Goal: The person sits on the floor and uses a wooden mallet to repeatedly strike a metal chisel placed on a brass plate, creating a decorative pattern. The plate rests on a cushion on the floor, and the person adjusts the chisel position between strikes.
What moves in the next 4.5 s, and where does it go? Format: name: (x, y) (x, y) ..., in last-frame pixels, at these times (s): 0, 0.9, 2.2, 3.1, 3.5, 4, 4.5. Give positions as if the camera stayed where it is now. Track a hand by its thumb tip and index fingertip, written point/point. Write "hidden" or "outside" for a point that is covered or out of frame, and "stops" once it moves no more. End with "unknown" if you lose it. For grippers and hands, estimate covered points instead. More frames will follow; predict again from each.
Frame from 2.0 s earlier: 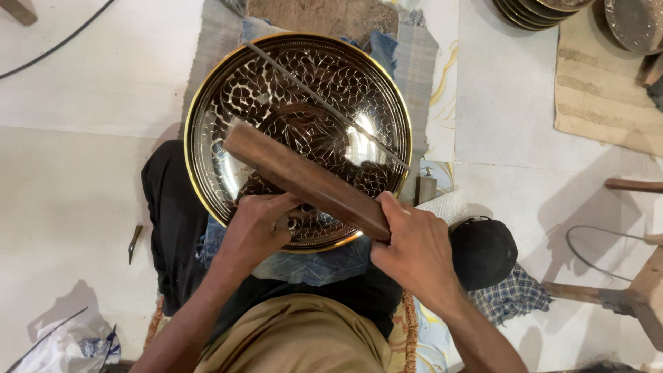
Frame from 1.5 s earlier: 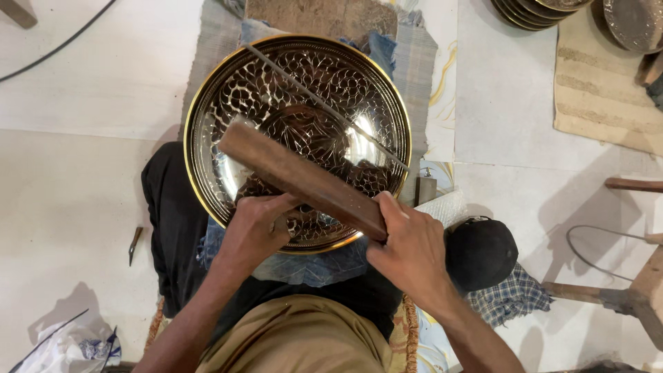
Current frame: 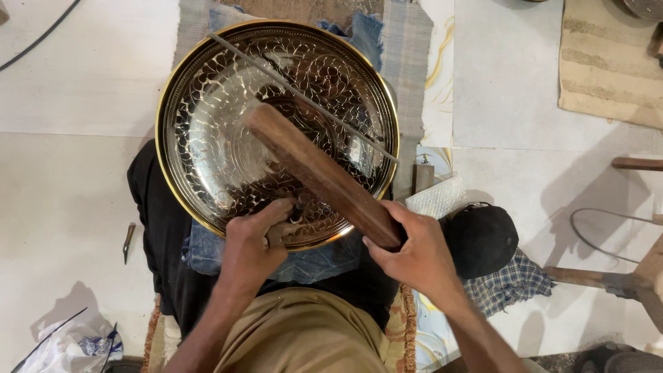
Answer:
wooden mallet: (323, 176) (289, 155) (307, 148) (287, 126) (285, 138) (288, 166) (296, 148)
small metal chisel: (294, 205) (289, 201) (289, 194) (295, 192) (298, 194) (298, 200) (296, 192)
left hand: (273, 228)/(289, 201) (274, 226)/(285, 201) (287, 220)/(297, 186) (283, 221)/(288, 190) (282, 222)/(289, 186) (283, 227)/(291, 187) (275, 214)/(288, 181)
right hand: (366, 238)/(370, 203) (368, 212)/(372, 191) (369, 229)/(367, 203) (371, 201)/(371, 171) (378, 207)/(374, 181) (373, 212)/(369, 179) (369, 211)/(362, 178)

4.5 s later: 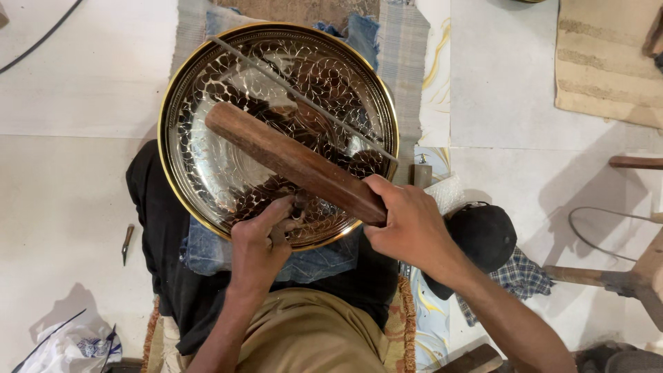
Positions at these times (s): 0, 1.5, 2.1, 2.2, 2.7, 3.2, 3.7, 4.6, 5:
wooden mallet: (297, 164) (282, 168) (290, 143) (285, 156) (280, 174) (274, 151) (279, 171) (277, 162) (360, 149)
small metal chisel: (297, 205) (296, 206) (296, 197) (296, 199) (294, 205) (296, 202) (294, 207) (296, 205) (294, 186)
left hand: (277, 226)/(290, 194) (279, 234)/(291, 193) (280, 217)/(288, 190) (280, 216)/(289, 189) (280, 222)/(288, 190) (277, 219)/(288, 192) (278, 221)/(288, 190) (277, 229)/(290, 194) (285, 191)/(299, 174)
right hand: (369, 224)/(362, 193) (369, 221)/(361, 181) (362, 222)/(359, 191) (364, 220)/(357, 187) (380, 217)/(372, 187) (371, 218)/(368, 182) (371, 220)/(366, 186) (367, 227)/(366, 187) (337, 235)/(348, 215)

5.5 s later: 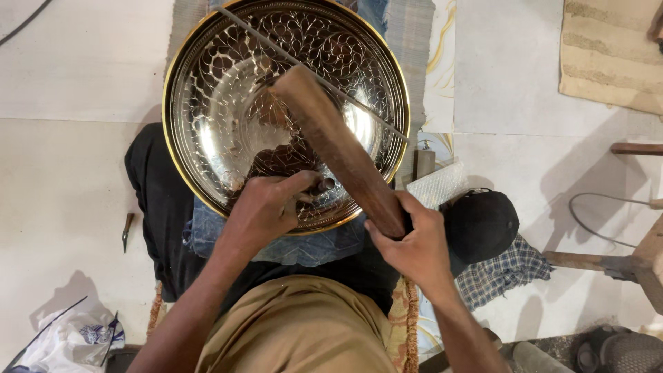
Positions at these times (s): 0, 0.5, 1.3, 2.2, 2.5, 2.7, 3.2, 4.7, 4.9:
wooden mallet: (340, 153) (350, 111) (319, 154) (339, 145) (318, 164) (362, 118) (338, 139) (309, 156) (308, 160)
left hand: (291, 205)/(317, 174) (290, 198)/(319, 175) (290, 196)/(322, 171) (291, 194)/(322, 171) (293, 191)/(317, 175) (290, 199)/(317, 173) (291, 191)/(314, 175) (278, 189)/(308, 164) (282, 187)/(309, 165)
right hand: (369, 223)/(383, 200) (392, 213)/(400, 185) (389, 218)/(392, 190) (374, 214)/(381, 190) (392, 215)/(395, 188) (386, 206)/(395, 182) (386, 209)/(400, 190) (388, 221)/(391, 186) (386, 218)/(392, 191)

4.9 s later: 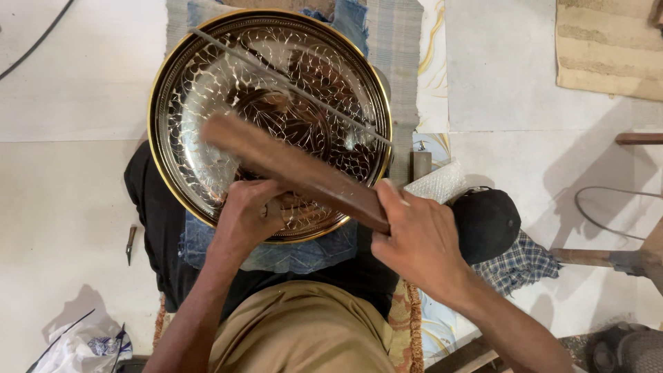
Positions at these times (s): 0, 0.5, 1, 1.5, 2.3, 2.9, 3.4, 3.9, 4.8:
wooden mallet: (297, 172) (312, 137) (326, 113) (295, 136) (297, 137) (303, 137) (314, 127) (312, 148) (330, 128)
small metal chisel: hidden (299, 183) (299, 182) (295, 185) (297, 184) (298, 183) (298, 181) (269, 166) (296, 181)
left hand: (276, 198)/(300, 176) (282, 202)/(297, 181) (271, 194)/(295, 172) (269, 199)/(293, 178) (278, 203)/(293, 178) (269, 196)/(292, 173) (270, 196)/(294, 173) (268, 179)/(278, 159) (284, 202)/(292, 173)
right hand: (374, 225)/(379, 199) (376, 216)/(381, 189) (367, 217)/(375, 191) (374, 221)/(377, 192) (371, 217)/(376, 189) (366, 220)/(372, 195) (370, 212)/(377, 188) (359, 224)/(363, 195) (350, 212)/(366, 189)

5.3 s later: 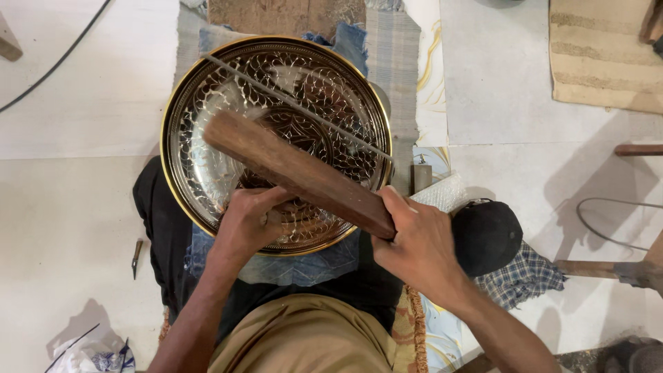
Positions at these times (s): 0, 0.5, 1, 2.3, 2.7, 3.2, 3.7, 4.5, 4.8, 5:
wooden mallet: (300, 174) (322, 152) (306, 172) (328, 139) (291, 171) (295, 173) (311, 160) (327, 171) (388, 137) (353, 158)
left hand: (283, 212)/(302, 188) (283, 219)/(298, 187) (286, 214)/(299, 189) (266, 202)/(292, 179) (264, 206)/(288, 177) (267, 198)/(290, 181) (271, 205)/(296, 174) (278, 211)/(306, 181) (281, 205)/(309, 184) (280, 202)/(315, 186)
right hand: (376, 235)/(382, 208) (374, 229)/(376, 202) (371, 225)/(379, 205) (357, 218)/(369, 195) (371, 225)/(372, 195) (372, 229)/(373, 192) (371, 222)/(375, 194) (373, 234)/(377, 209) (365, 228)/(373, 206) (372, 234)/(381, 209)

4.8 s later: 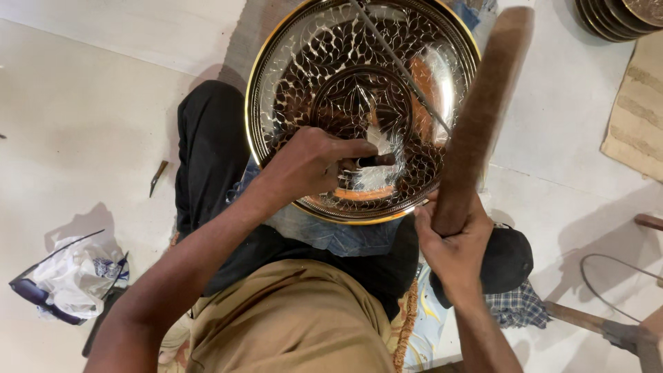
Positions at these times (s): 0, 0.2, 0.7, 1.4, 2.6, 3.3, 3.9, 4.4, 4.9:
wooden mallet: (481, 122) (428, 135) (407, 144) (445, 148) (430, 151) (440, 147) (446, 159) (400, 155) (398, 145)
left hand: (334, 161)/(373, 148) (334, 158)/(378, 152) (336, 158)/(379, 153) (339, 160)/(382, 157) (338, 157)/(384, 148) (328, 149)/(373, 153) stops
right hand: (420, 210)/(435, 190) (422, 218)/(439, 196) (421, 215)/(439, 201) (424, 223)/(443, 211) (419, 217)/(436, 205) (410, 220)/(428, 202) (404, 222)/(419, 209) (406, 225)/(422, 206) (412, 224)/(428, 208)

